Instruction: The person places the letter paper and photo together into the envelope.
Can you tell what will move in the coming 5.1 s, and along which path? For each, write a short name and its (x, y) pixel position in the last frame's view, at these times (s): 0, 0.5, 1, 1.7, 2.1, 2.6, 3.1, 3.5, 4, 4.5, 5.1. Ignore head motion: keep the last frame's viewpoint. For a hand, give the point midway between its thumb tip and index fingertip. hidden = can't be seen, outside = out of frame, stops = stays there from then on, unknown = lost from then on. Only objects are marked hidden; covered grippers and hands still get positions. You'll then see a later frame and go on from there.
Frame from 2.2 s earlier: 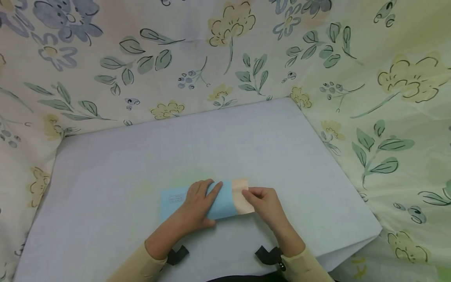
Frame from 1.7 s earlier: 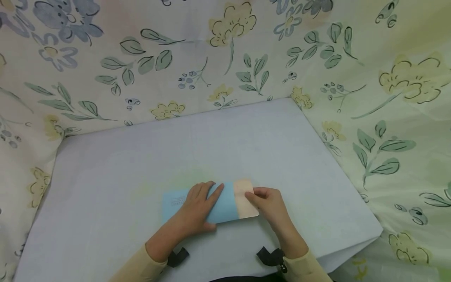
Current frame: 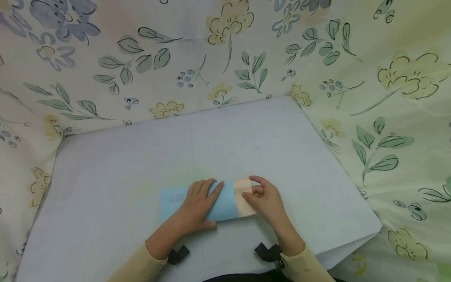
light blue envelope: (199, 203) (199, 204) (199, 203) (199, 203) (194, 204) (195, 207) (198, 205) (198, 204) (197, 204) (196, 201) (189, 198)
folded peach letter paper: (245, 198) (246, 198) (244, 199) (241, 199) (239, 199) (242, 201) (243, 199) (242, 198) (241, 197) (240, 192) (227, 178)
left hand: (219, 204) (220, 205) (221, 205) (219, 204) (215, 204) (217, 206) (218, 204) (218, 204) (218, 203) (216, 200) (211, 191)
right hand: (245, 187) (243, 195) (240, 197) (236, 197) (235, 195) (235, 195) (238, 198) (237, 199) (234, 198) (238, 190) (237, 192)

